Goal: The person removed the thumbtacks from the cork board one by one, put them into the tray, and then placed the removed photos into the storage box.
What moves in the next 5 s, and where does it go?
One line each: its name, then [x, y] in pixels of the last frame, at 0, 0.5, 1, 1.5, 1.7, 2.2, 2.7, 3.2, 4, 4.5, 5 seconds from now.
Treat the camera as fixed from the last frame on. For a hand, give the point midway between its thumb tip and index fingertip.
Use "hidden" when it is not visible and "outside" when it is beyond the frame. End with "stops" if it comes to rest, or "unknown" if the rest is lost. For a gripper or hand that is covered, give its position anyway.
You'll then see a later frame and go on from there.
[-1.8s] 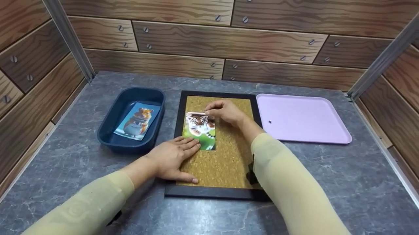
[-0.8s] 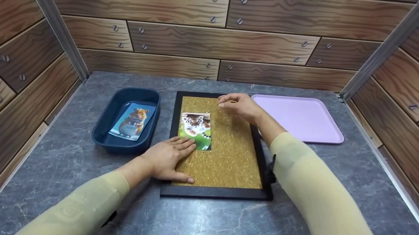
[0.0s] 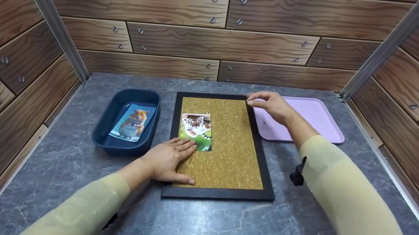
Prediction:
silver thumbtack: [247, 102] [263, 102] [273, 107] [278, 116] [279, 118] [279, 121] [278, 124] stops
right hand: [253, 107] [268, 108] [277, 113] [283, 119] [284, 120] [283, 123] [282, 126] [282, 129] [282, 128] [282, 127] [282, 124]

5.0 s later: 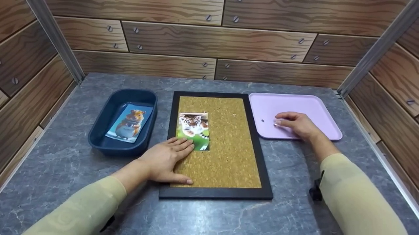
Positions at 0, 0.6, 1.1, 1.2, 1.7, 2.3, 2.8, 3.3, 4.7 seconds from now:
right hand: [280, 122] [283, 113] [274, 108] [271, 107] [254, 105] [238, 106] [228, 110] [222, 109] [216, 117]

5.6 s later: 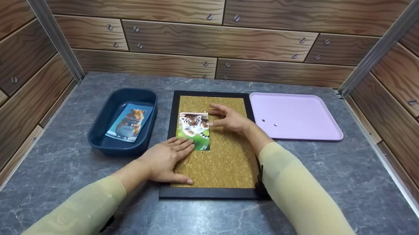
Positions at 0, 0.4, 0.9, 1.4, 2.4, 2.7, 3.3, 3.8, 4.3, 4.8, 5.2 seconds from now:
right hand: [216, 118] [216, 117] [215, 115] [213, 113] [213, 123] [213, 126] [213, 130] stops

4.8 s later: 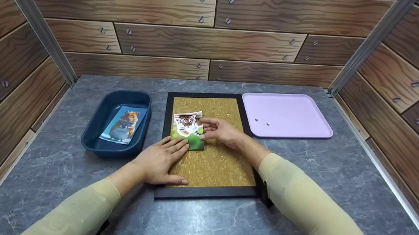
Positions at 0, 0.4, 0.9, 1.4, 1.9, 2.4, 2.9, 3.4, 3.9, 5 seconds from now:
tiger cub photo: [188, 131] [188, 130] [190, 129] [190, 127] [190, 127] [188, 125] [184, 122] [177, 117] [168, 113] [153, 108]
right hand: [207, 132] [208, 131] [209, 130] [208, 128] [208, 126] [207, 124] [203, 121] [197, 117] [189, 114] [176, 108]

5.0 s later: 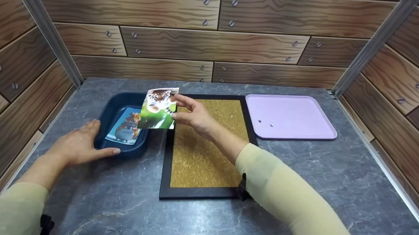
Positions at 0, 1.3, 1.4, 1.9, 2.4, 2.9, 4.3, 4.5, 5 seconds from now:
tiger cub photo: [158, 109] [135, 110] [134, 110] [134, 112] [133, 114] [132, 116] [127, 123] [127, 124] [127, 127]
right hand: [180, 110] [159, 110] [157, 111] [156, 112] [155, 114] [154, 115] [146, 121] [145, 122] [144, 125]

